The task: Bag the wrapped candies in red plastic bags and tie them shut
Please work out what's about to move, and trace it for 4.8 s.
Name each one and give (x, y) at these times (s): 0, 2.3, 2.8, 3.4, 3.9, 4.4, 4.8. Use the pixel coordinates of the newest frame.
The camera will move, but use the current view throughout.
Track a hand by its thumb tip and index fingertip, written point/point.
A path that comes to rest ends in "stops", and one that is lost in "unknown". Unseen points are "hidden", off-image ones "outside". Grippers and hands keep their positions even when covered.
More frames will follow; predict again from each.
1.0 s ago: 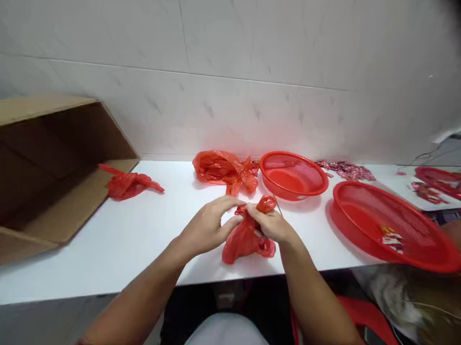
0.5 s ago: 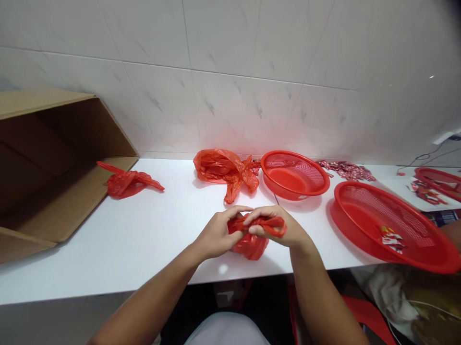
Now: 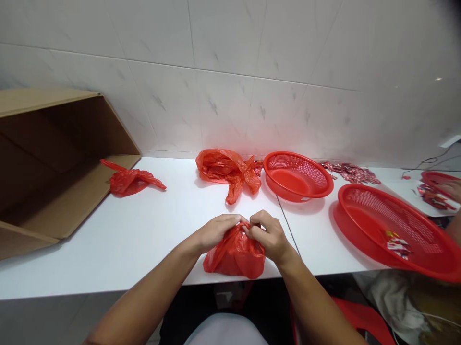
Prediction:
red plastic bag: (235, 253) (70, 165) stops
red plastic bag: hidden (235, 189) (235, 189) (248, 215) (261, 233) (256, 230) (249, 223)
right hand: (249, 227)/(253, 239) (266, 236)/(264, 233) (243, 203)/(246, 209) (264, 230)/(264, 234) (280, 231)/(270, 219) (288, 236)/(276, 218) (295, 236)/(290, 215)

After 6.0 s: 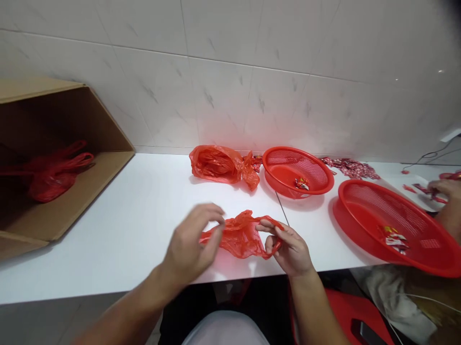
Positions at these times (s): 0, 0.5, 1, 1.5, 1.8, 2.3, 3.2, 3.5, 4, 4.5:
small red plastic basket: (297, 172) (297, 172) (297, 172) (297, 172) (297, 172) (286, 169) (259, 168) (307, 157) (300, 176) (300, 176)
red plastic bag: (241, 237) (240, 232) (244, 232) (243, 231) (239, 237) (230, 233) (229, 237) (229, 234) (228, 236) (239, 238)
left hand: (221, 228)/(227, 221) (227, 252)/(230, 225) (229, 247)/(230, 242) (221, 235)/(234, 218) (226, 245)/(243, 235) (201, 230)/(179, 206) (208, 208)/(209, 200) (201, 215)/(199, 200) (192, 222)/(189, 203) (234, 208)/(235, 210)
right hand: (275, 227)/(263, 222) (284, 223)/(283, 228) (253, 239)/(257, 231) (318, 186)/(324, 185) (307, 186)/(308, 188) (294, 209)/(290, 207) (280, 212)/(281, 206) (298, 192)/(295, 193) (280, 198)/(277, 202) (240, 227)/(240, 200)

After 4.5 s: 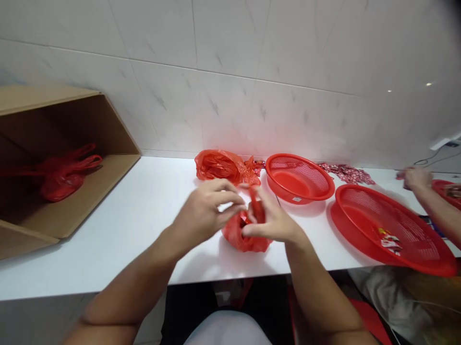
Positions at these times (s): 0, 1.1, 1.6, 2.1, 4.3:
red plastic bag: (245, 232) (240, 248) (244, 233) (237, 226) (130, 177)
left hand: (242, 202)/(243, 205) (245, 208)/(252, 221) (227, 209)/(227, 213) (238, 234)/(242, 208) (209, 194)/(211, 209)
right hand: (247, 221)/(246, 197) (252, 218)/(240, 210) (271, 208)/(274, 217) (245, 227)/(245, 239) (227, 192)/(236, 182)

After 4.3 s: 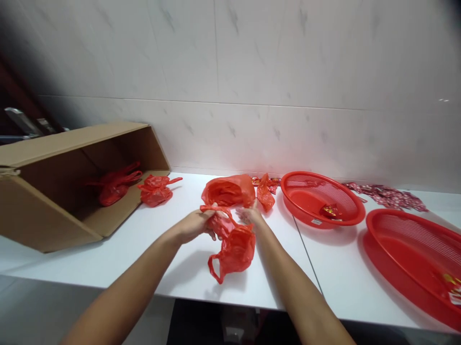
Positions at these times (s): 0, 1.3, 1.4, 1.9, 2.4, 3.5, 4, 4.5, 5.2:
small red plastic basket: (321, 199) (321, 199) (321, 199) (321, 199) (321, 199) (282, 191) (266, 196) (321, 160) (323, 193)
red plastic bag: (232, 244) (252, 237) (250, 237) (255, 248) (257, 256) hidden (262, 248) (263, 238) (258, 239)
left hand: (220, 207)/(222, 223) (229, 242)/(231, 236) (254, 255)/(264, 255) (251, 265)/(253, 249) (236, 266)/(251, 251) unknown
right hand: (241, 208)/(251, 198) (279, 235)/(278, 231) (278, 240)/(273, 232) (245, 285)/(234, 285) (276, 271)/(276, 259) (297, 237)/(291, 232) (300, 232)/(301, 226) (322, 211)/(318, 210) (284, 227)/(294, 217)

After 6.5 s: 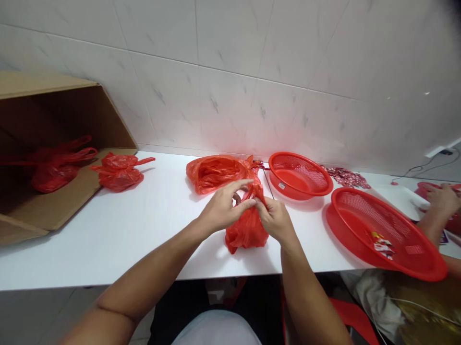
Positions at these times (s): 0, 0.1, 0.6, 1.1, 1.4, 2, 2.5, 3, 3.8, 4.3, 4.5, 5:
red plastic bag: (246, 226) (246, 227) (244, 220) (242, 227) (248, 238) (231, 237) (239, 229) (227, 232) (88, 154) stops
red plastic bag: hidden hidden hidden hidden hidden hidden hidden hidden (214, 172) (219, 187) (226, 207) (230, 209)
left hand: (253, 201)/(254, 186) (251, 200)/(255, 201) (259, 194)/(260, 193) (248, 203)/(245, 211) (253, 226)/(257, 192) (246, 209)/(250, 216) (217, 204)/(217, 209) (237, 240)/(238, 205) (218, 184)/(217, 177) (216, 179)/(212, 187) (215, 193)/(218, 200) (196, 203)/(189, 196)
right hand: (255, 199)/(253, 211) (252, 203)/(251, 215) (254, 205)/(251, 184) (250, 198)/(242, 216) (249, 214)/(243, 219) (248, 223)/(238, 218) (283, 234)/(275, 241) (230, 225)/(229, 224) (249, 229)/(248, 226) (254, 218)/(252, 216) (246, 214)/(253, 195) (265, 212)/(263, 209)

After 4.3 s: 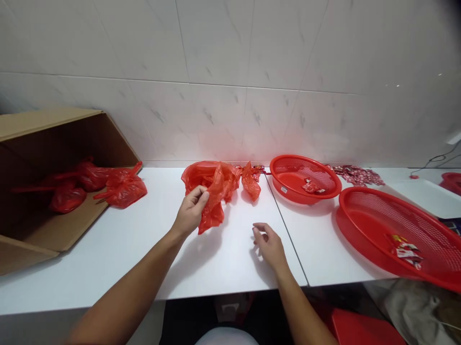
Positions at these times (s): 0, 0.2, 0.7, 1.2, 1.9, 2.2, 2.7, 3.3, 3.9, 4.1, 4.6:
small red plastic basket: (305, 179) (305, 179) (305, 179) (305, 179) (305, 179) (305, 179) (305, 179) (292, 169) (256, 178) (257, 174) (270, 170)
red plastic bag: (213, 199) (222, 220) (228, 221) (256, 239) (245, 234) (246, 241) (254, 241) (248, 242) (242, 247) (240, 236) (240, 236)
left hand: (209, 192)/(207, 200) (209, 206)/(214, 213) (191, 218)/(184, 211) (244, 250)/(235, 252) unknown
right hand: (255, 229)/(253, 226) (244, 226)/(251, 204) (264, 222)/(262, 219) (301, 242)/(293, 250) (246, 239)/(246, 245) (259, 256)/(261, 248) (318, 195)/(312, 202) (317, 216)/(305, 207) (275, 227)/(286, 234) (275, 220)/(275, 220) (284, 219)/(283, 210)

